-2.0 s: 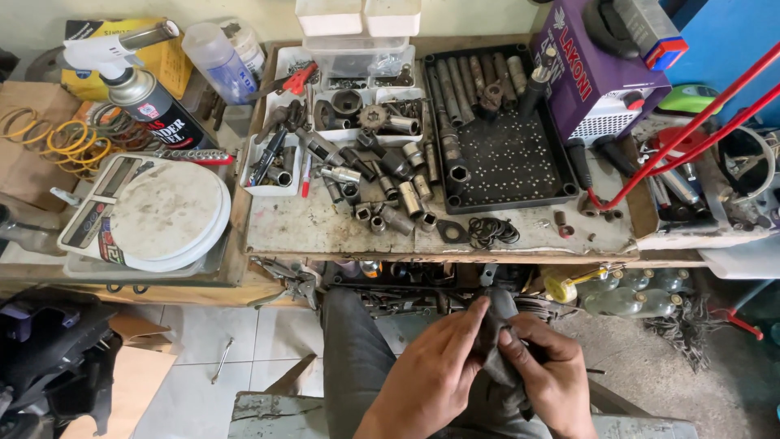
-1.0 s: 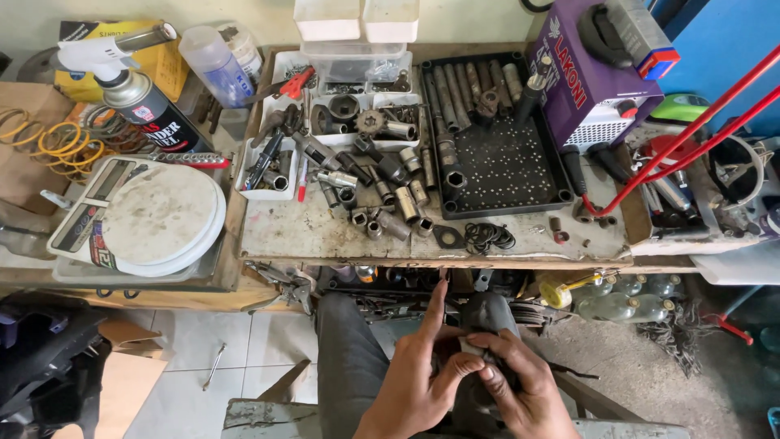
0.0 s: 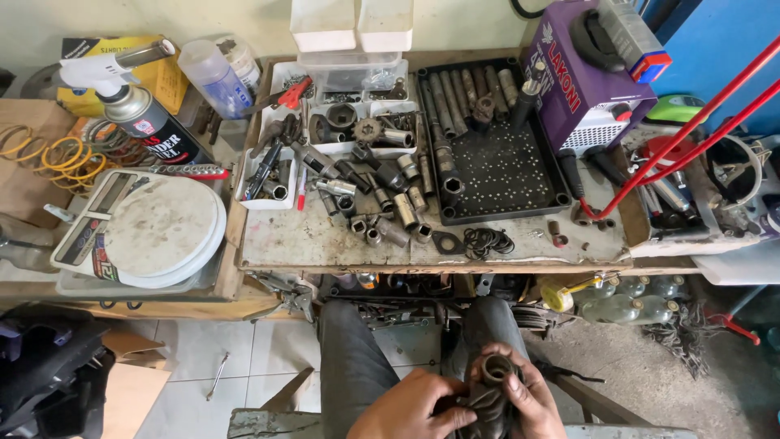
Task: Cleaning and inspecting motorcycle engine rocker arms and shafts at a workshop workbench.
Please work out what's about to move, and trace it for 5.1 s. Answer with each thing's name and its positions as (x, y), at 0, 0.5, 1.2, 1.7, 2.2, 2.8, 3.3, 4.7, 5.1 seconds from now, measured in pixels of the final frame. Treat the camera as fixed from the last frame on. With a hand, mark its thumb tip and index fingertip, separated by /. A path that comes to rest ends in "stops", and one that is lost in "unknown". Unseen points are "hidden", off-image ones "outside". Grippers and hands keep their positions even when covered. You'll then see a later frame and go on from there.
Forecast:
dirty grey rag: (487, 409) (483, 389) (420, 380) (315, 281) (345, 300) (484, 348) (545, 369) (461, 385) (457, 382)
short round steel socket: (496, 370) (515, 374) (526, 255) (488, 192) (471, 202) stops
left hand: (461, 421)/(463, 409) (454, 381)/(464, 374) (408, 385)/(408, 361) (296, 292)/(300, 273) (344, 311)/(348, 297) (458, 349)/(460, 323) (389, 262)/(402, 222) (449, 336)/(466, 341) (447, 346)/(462, 355)
right hand: (507, 381)/(483, 349) (522, 368)/(522, 349) (515, 264)/(508, 246) (479, 212)/(487, 179) (501, 203)/(480, 165) (504, 358)/(503, 331) (544, 361)/(552, 353) (466, 393)/(451, 351) (469, 216)/(482, 193)

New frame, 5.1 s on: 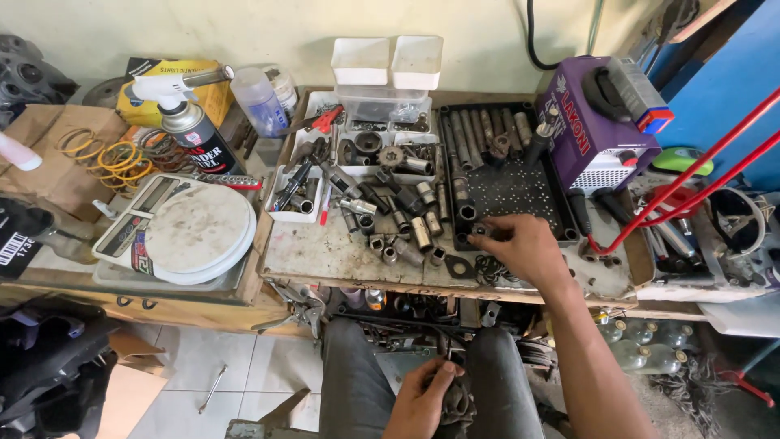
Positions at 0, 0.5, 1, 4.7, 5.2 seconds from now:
dirty grey rag: (456, 402) (417, 391) (410, 405) hidden (531, 364)
short round steel socket: (480, 230) (525, 174) (475, 168) (475, 179) (475, 179)
dark steel puller tool with centre bolt: (402, 194) (402, 194) (402, 194) (400, 168) (428, 295)
left hand: (449, 365)/(463, 377) (415, 358)/(434, 372) (407, 378)/(421, 394) (413, 180)/(394, 174) (438, 318)/(418, 291)
right hand: (476, 243)/(489, 224) (521, 179)/(531, 162) (477, 174)/(477, 161) unknown

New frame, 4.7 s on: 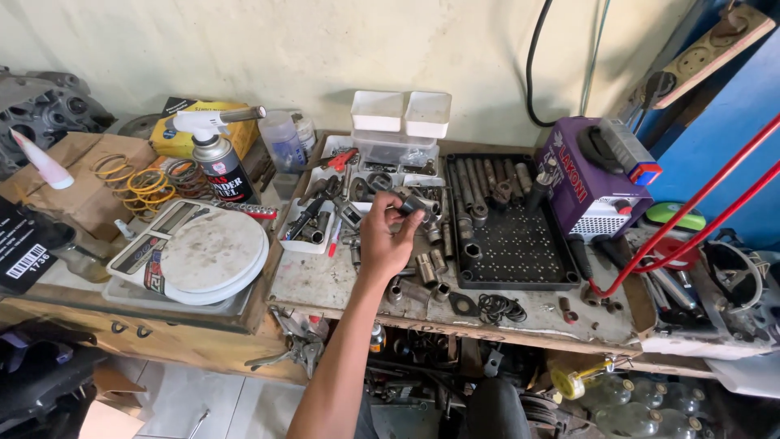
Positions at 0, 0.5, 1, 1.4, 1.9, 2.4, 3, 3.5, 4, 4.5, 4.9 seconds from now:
dirty grey rag: hidden (533, 403) (496, 399) (513, 395) (498, 412) outside outside (529, 389) (496, 407) (507, 397) (487, 404)
dark steel puller tool with centre bolt: (412, 205) (435, 322) (447, 369) (465, 390) (463, 382) (470, 389) (466, 407) (464, 407) (474, 388) (463, 393) (456, 386)
left hand: (424, 217)/(407, 210) (443, 342)/(425, 316) (474, 402)/(439, 347) (490, 416)/(449, 374) (485, 414)/(457, 367) (484, 408)/(480, 373) (494, 423)/(488, 414) (450, 380)/(488, 367) (450, 365)/(476, 351) (464, 369)/(458, 390) (468, 371)/(464, 383)

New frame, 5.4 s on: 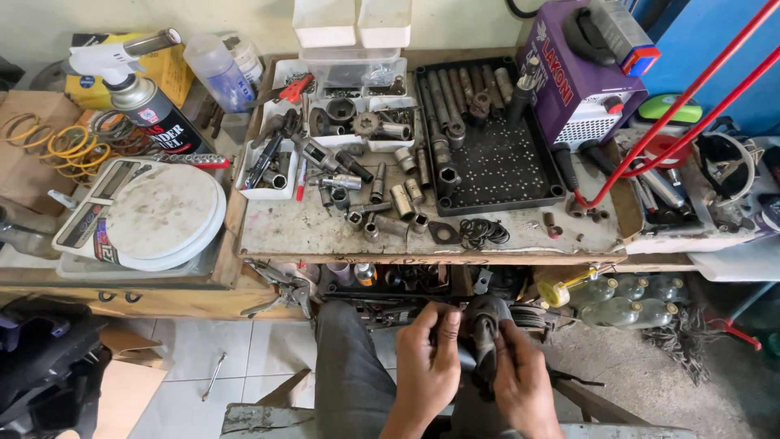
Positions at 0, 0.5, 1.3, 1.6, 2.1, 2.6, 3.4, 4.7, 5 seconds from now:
dirty grey rag: (485, 341) (485, 361) (471, 359) (513, 355) (479, 345) (496, 327) (508, 350) (495, 348) (473, 379)
dark steel puller tool with centre bolt: (467, 344) (461, 331) (440, 357) (447, 368) (465, 355) (477, 361) (467, 342) (456, 366) (446, 369)
left hand: (457, 315)/(463, 322) (428, 295)/(448, 301) (380, 296)/(426, 343) (391, 297)/(444, 309) (423, 323)/(474, 300) (411, 329)/(470, 306) (453, 325)/(453, 314) (453, 381)/(454, 343) (444, 384)/(446, 347)
right hand: (492, 341)/(480, 331) (473, 377)/(480, 349) (472, 363)/(462, 373) (509, 380)/(495, 370) (473, 368)/(467, 346) (499, 350)/(492, 335) (488, 369)/(490, 341) (469, 349)/(499, 321) (466, 377)/(463, 343)

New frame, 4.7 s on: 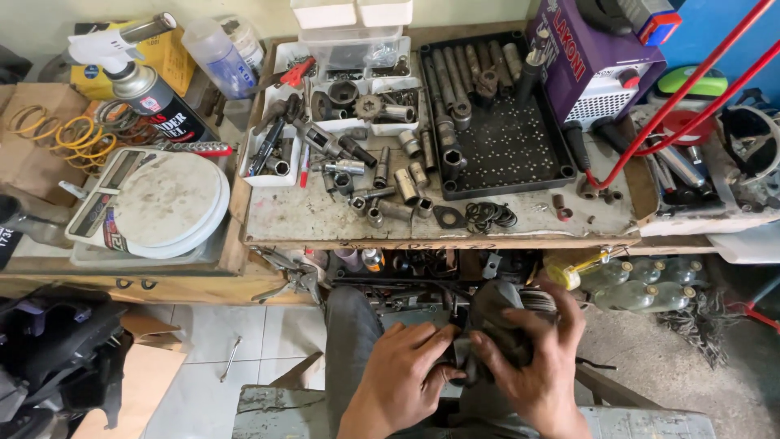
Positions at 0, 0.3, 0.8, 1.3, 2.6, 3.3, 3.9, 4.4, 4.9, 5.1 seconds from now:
dirty grey rag: (500, 335) (477, 366) (487, 376) (498, 387) (516, 360) (528, 342) (504, 347) (497, 370) (511, 406) (536, 410)
dark steel puller tool with centre bolt: (461, 354) (451, 356) (466, 363) (470, 369) (492, 352) (486, 340) (477, 352) (492, 335) (505, 359) (511, 361)
left hand: (458, 369)/(458, 331) (449, 371)/(451, 335) (462, 371)/(467, 334) (478, 389)/(471, 389) (497, 355)/(485, 385) (475, 354)/(476, 372) (484, 367)/(476, 372) (480, 353)/(489, 373) (485, 362)/(495, 374) (491, 371)/(494, 347)
right hand: (474, 337)/(504, 308) (471, 365)/(468, 330) (494, 334)/(485, 352) (506, 353)/(502, 360) (530, 332)/(521, 336) (519, 361)/(537, 315) (486, 350)/(491, 327) (499, 370)/(502, 354) (534, 369)/(532, 343) (593, 341)/(506, 386)

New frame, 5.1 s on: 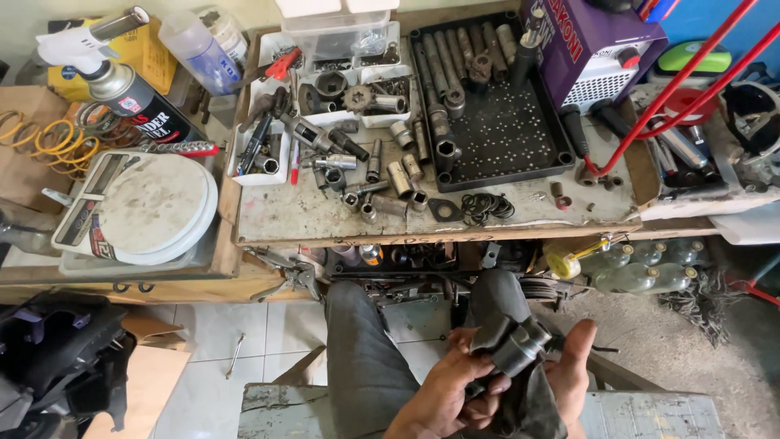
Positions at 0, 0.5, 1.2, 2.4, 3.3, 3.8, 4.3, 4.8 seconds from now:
dirty grey rag: (531, 400) (516, 372) (540, 378) (535, 381) (507, 371) (497, 352) (482, 389) (490, 380)
dark steel puller tool with centre bolt: (506, 352) (487, 317) (519, 338) (498, 341) (476, 331) (452, 328) (451, 326) (477, 335)
left hand: (485, 363)/(488, 339) (480, 334)/(502, 343) (505, 356)/(503, 379) (523, 402)/(486, 384) (483, 354)/(473, 338) (475, 342)/(475, 329) (455, 330)/(464, 303) (448, 344)/(463, 317)
right hand: (588, 329)/(501, 377) (597, 340)/(509, 323) (573, 296)/(508, 309) (533, 309)/(510, 307) (505, 315)/(492, 314) (481, 341)/(499, 305) (482, 360)/(483, 333) (500, 349)/(507, 321)

